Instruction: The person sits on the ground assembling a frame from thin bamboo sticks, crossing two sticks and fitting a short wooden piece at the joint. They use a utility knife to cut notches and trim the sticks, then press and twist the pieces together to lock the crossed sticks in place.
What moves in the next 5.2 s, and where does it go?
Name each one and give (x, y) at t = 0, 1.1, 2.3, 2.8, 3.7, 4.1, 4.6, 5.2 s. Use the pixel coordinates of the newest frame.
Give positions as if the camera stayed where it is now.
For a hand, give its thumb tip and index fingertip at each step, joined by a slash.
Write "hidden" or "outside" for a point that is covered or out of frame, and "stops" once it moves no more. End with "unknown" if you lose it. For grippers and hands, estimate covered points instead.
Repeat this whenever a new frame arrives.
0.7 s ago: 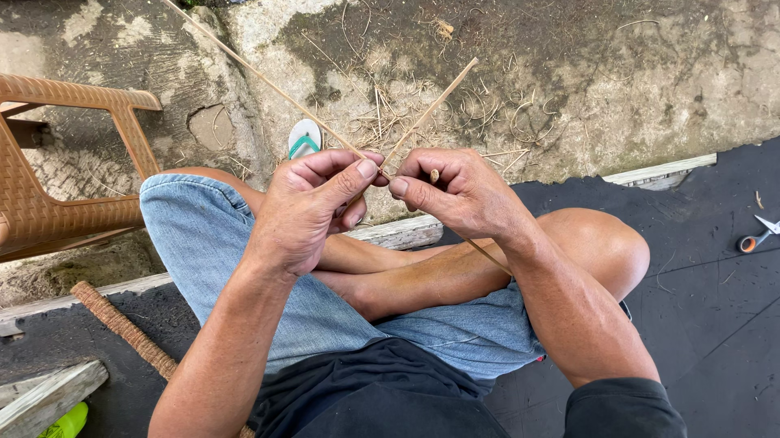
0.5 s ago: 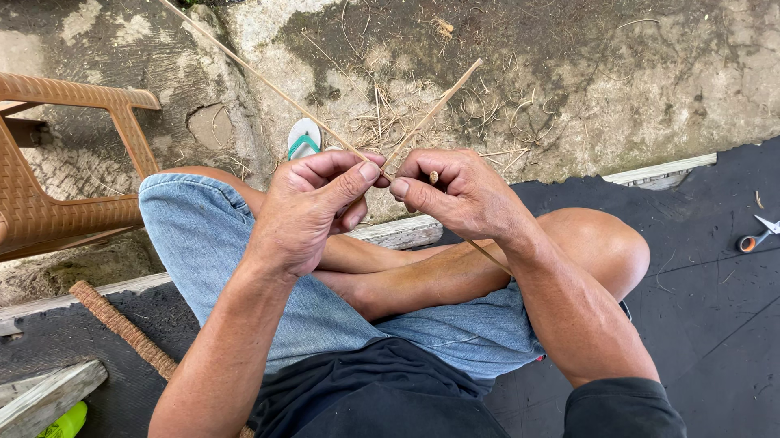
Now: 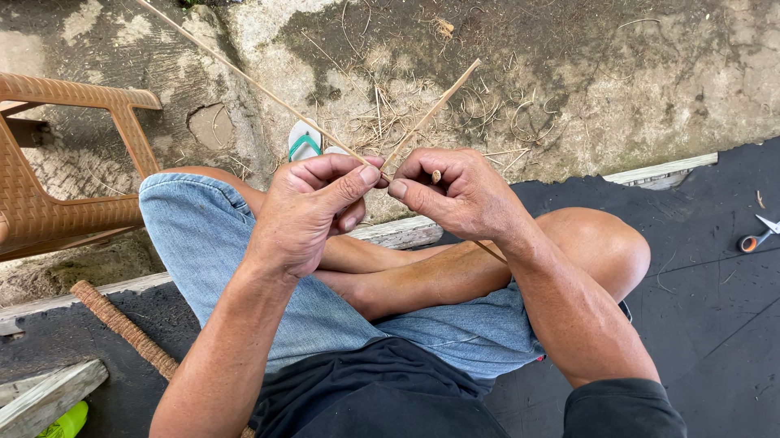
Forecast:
crossed thin bamboo sticks: (379, 172) (360, 165) (355, 152) (358, 180) (341, 101) (328, 90) (339, 121) (344, 132)
short wooden piece: (435, 178) (468, 175) hidden hidden hidden (416, 170) (401, 186) (418, 170)
left hand: (365, 171)/(377, 172) (359, 171)/(361, 160) (357, 165)/(353, 162) (357, 188)/(359, 190) (335, 113)/(337, 96) (334, 98)/(328, 84) (348, 120)/(337, 115) (353, 133)/(350, 127)
right hand: (397, 189)/(403, 195) (418, 183)/(417, 178) (363, 234)/(378, 230) (391, 183)/(424, 178) (407, 125)/(427, 152) (382, 170)/(417, 183) (369, 178)/(405, 187) (383, 164)/(423, 184)

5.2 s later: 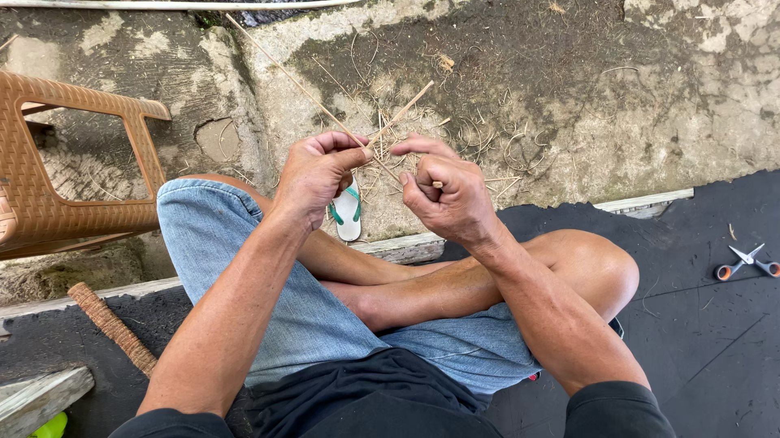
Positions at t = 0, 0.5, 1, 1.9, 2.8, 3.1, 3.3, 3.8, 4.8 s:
crossed thin bamboo sticks: (366, 147) (380, 157) (384, 164) (385, 168) (341, 137) (335, 136) (340, 144) (347, 144) (370, 212)
short wooden piece: (436, 184) (439, 182) (442, 180) (441, 183) (432, 185) (429, 186) (431, 178) (448, 173) (489, 163)
left hand: (375, 148)/(371, 143) (380, 161)/(378, 153) (379, 171)/(383, 161) (373, 167)/(380, 165) (328, 134)/(334, 136) (323, 132)/(329, 136) (328, 138)/(332, 142) (336, 140)/(333, 144) (368, 213)/(368, 210)
right hand: (404, 177)/(441, 197) (403, 176)/(429, 184) (395, 183)/(403, 176) (396, 184)/(405, 186) (436, 161)/(429, 194) (414, 169)/(388, 193) (400, 173)/(395, 169) (365, 210)/(362, 197) (437, 182)/(492, 183)

